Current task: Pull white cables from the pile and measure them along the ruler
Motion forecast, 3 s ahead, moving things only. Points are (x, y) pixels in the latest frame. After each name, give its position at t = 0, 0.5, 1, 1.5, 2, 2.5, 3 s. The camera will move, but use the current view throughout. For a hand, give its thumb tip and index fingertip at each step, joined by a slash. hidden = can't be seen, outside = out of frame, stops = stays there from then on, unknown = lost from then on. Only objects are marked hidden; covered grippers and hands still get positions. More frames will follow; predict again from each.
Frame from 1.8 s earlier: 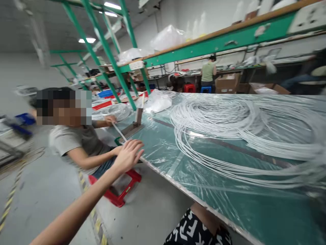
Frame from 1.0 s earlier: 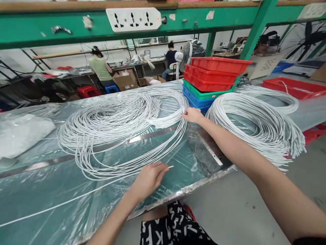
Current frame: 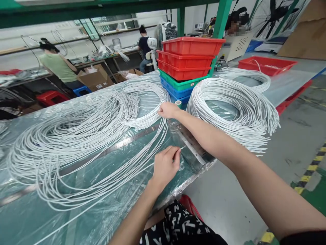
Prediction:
right hand: (159, 112)/(163, 114) (159, 114)/(162, 114) (159, 114)/(162, 114) (160, 115)/(162, 116) (160, 116)/(162, 116) (160, 118)/(163, 117) (160, 119)/(162, 119)

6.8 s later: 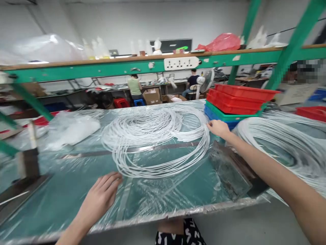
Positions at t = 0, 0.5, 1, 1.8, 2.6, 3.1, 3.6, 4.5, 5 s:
white cable: hidden outside (93, 192) (157, 171) (166, 173) (167, 172) (165, 173) stops
left hand: (116, 186)/(124, 181) (77, 214)/(77, 210) (123, 194)/(129, 186) (223, 167)/(225, 171) (225, 167)/(225, 173) stops
right hand: (207, 124)/(210, 128) (208, 131)/(212, 130) (207, 128)/(208, 130) (205, 128)/(205, 131) (204, 129)/(204, 131) (204, 129)/(203, 130) (204, 129)/(204, 131) (203, 133)/(203, 135) (203, 132)/(204, 135)

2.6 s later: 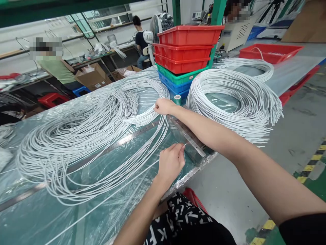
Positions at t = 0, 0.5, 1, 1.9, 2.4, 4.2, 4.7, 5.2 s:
white cable: (107, 199) (109, 196) (106, 200) (106, 199) (105, 199) outside (104, 174) hidden
left hand: (182, 147)/(184, 151) (182, 146)/(185, 151) (182, 147)/(185, 151) (182, 147)/(185, 152) (182, 147)/(185, 152) (116, 208)/(128, 207) unknown
right hand: (156, 109)/(158, 110) (156, 109)/(157, 109) (156, 109)/(157, 110) (156, 114)/(158, 116) (156, 113)/(159, 116) (129, 132)/(148, 141) (171, 84)/(177, 94) (161, 104)/(164, 104)

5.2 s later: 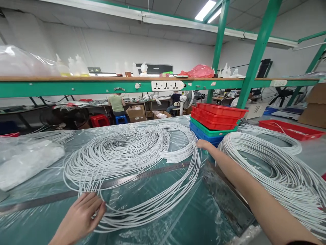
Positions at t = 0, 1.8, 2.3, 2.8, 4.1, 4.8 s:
white cable: hidden hidden outside (159, 221) (179, 209) (177, 211)
left hand: (105, 204)/(99, 213) outside outside (217, 202)/(215, 210) (225, 190)/(226, 199) (224, 194)/(225, 202)

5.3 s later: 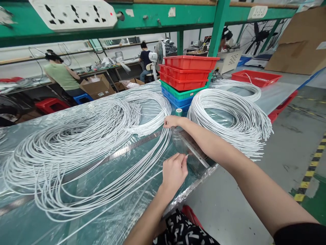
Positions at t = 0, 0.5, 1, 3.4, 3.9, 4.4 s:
white cable: (113, 207) (113, 207) (113, 208) outside hidden hidden
right hand: (166, 127)/(168, 129) (165, 127)/(168, 129) (165, 127)/(168, 129) (115, 108)/(126, 108) (161, 132)/(161, 128) (170, 128)/(167, 122)

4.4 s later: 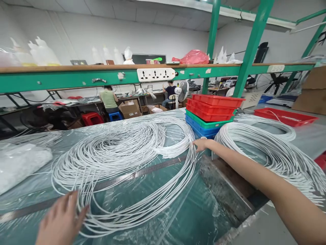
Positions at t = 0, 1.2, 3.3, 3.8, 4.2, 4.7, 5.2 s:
white cable: hidden hidden outside (133, 220) (144, 219) (137, 229) (128, 237)
right hand: (197, 152)/(193, 146) (200, 131)/(198, 133) (195, 137)/(194, 139) (194, 138)/(194, 140) (193, 139)/(194, 140) (195, 139)/(196, 141) (197, 140)/(197, 141)

